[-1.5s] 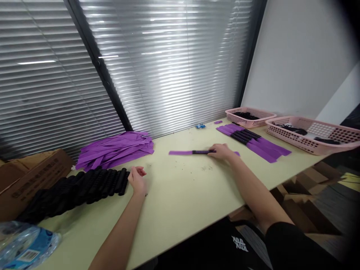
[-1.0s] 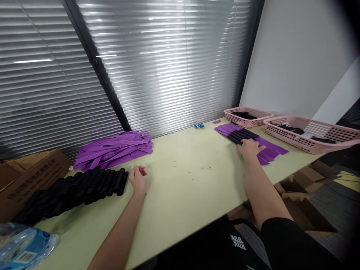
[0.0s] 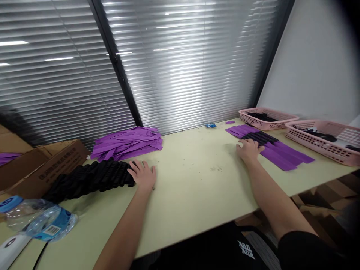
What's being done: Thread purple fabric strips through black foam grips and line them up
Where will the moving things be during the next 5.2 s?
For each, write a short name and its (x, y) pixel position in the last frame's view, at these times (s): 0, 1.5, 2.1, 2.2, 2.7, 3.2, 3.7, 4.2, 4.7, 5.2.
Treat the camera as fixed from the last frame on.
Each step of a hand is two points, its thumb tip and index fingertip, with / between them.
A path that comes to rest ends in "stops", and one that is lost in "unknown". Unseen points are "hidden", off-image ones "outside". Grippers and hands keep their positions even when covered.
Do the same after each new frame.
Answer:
purple fabric strip: hidden hidden hidden hidden (139, 152) (177, 152) (181, 153) (200, 153) (201, 152) (190, 163)
black foam grip: (133, 175) (142, 174) (142, 175) (143, 174) (143, 173) (145, 172) (152, 169) (158, 167) (167, 166) (175, 169)
black foam grip: (129, 175) (137, 174) stops
left hand: (154, 167)/(144, 162) (156, 169)/(151, 165) (154, 169)/(154, 162) (153, 169)/(155, 162) (154, 170)/(154, 165) (155, 170)/(154, 164) (162, 169)/(160, 162) (160, 169)/(161, 161) (167, 168)/(169, 159) (174, 172)/(177, 165)
right hand: (239, 145)/(239, 142) (207, 150)/(205, 149) (151, 154)/(149, 148) (148, 152)/(146, 146) (158, 152)/(158, 144) (214, 145)/(214, 143) (192, 157)/(189, 150) (207, 149)/(205, 150) (193, 158)/(191, 152) (183, 170)/(179, 161)

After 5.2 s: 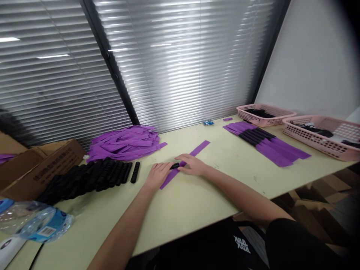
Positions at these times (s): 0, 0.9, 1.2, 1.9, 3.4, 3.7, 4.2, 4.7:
purple fabric strip: (186, 161) (192, 156) (192, 156) (193, 155) (187, 159) (187, 156) (187, 157) (184, 159)
black foam grip: (171, 167) (186, 153) (185, 153) (175, 164) (194, 144) (186, 154) (181, 156) (195, 145)
left hand: (170, 170)/(173, 163) (175, 179)/(178, 173) (176, 180)/(179, 174) (179, 182)/(180, 172) (180, 176)/(182, 174) (179, 177)/(182, 174) (180, 177)/(182, 174) (177, 174)/(177, 169)
right hand: (179, 168)/(175, 160) (191, 154)/(192, 151) (189, 155)/(189, 150) (178, 168)/(179, 165) (197, 147)/(197, 147) (189, 156)/(189, 156) (184, 158)/(186, 159) (198, 147)/(199, 148)

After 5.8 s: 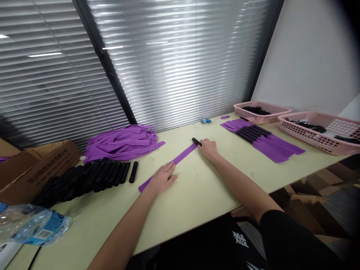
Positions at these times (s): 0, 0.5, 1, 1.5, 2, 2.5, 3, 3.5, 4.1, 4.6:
purple fabric strip: (172, 164) (171, 165) (182, 158) (184, 156) (180, 157) stops
black foam grip: (198, 143) (175, 161) (197, 144) (176, 160) (193, 145) (185, 155) (187, 150) (189, 150) (186, 150) (192, 147)
right hand: (200, 145)/(202, 145) (178, 162)/(178, 162) (199, 146)/(199, 145) (180, 161)/(180, 162) (195, 147)/(196, 148) (187, 156)/(187, 157) (191, 151)/(190, 153) stops

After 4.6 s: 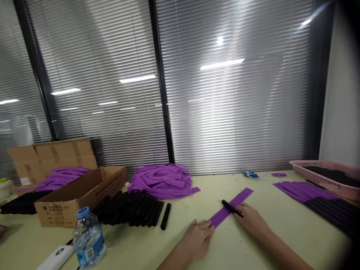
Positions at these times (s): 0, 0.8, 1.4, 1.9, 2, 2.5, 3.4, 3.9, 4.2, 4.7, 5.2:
purple fabric strip: (221, 215) (223, 216) (221, 215) (221, 219) (219, 218) (219, 217) (222, 217) (225, 224) (225, 222) (225, 220) (233, 227)
black foam grip: (235, 205) (247, 202) (216, 214) (246, 202) (243, 204) (219, 210) (214, 218) (249, 200) (250, 202) (209, 221) (248, 200)
left hand: (211, 238)/(219, 230) (207, 239)/(218, 235) (205, 240)/(215, 229) (209, 244)/(213, 237) (209, 242)/(213, 234) (213, 238)/(215, 234) (212, 238)/(216, 238) (216, 243)/(220, 248) (216, 242)/(219, 247) (216, 243)/(219, 243) (220, 253)/(225, 260)

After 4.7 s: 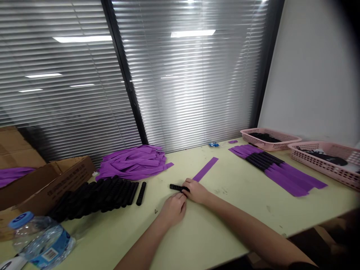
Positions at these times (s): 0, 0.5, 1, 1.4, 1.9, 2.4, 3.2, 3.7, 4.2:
purple fabric strip: (192, 184) (197, 188) (196, 183) (196, 183) (197, 183) (198, 183) (196, 185) (195, 186) (204, 181)
black foam grip: (179, 188) (210, 165) (190, 180) (190, 178) (219, 164) (182, 185) (216, 165) (177, 192) (169, 192)
left hand: (184, 203)/(187, 203) (187, 209)/(191, 213) (184, 202)/(184, 200) (185, 202)/(184, 198) (185, 202)/(184, 198) (185, 202)/(184, 197) (185, 202)/(184, 198) (180, 199)/(180, 183) (174, 191)/(174, 183)
right hand: (183, 190)/(183, 189) (212, 166)/(213, 166) (193, 183)/(193, 183) (193, 179)/(194, 180) (221, 167)/(223, 167) (185, 189)/(186, 188) (217, 168)/(219, 167) (180, 190)/(179, 192) (194, 185)/(190, 186)

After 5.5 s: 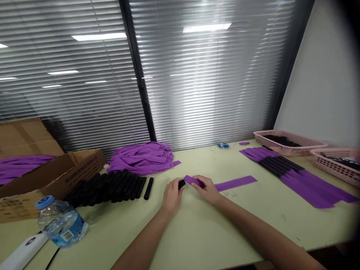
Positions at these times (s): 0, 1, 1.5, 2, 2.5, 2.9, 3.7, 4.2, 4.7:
left hand: (182, 187)/(181, 181) (183, 188)/(184, 181) (183, 187)/(184, 180) (182, 188)/(184, 180) (182, 189)/(184, 182) (183, 192)/(186, 185) stops
right hand: (192, 184)/(191, 181) (192, 184)/(190, 182) (193, 187)/(188, 179) (191, 192)/(185, 182) (191, 190)/(184, 186) (192, 191)/(187, 191) (192, 193)/(191, 192) (192, 191)/(189, 186) (193, 189)/(189, 188)

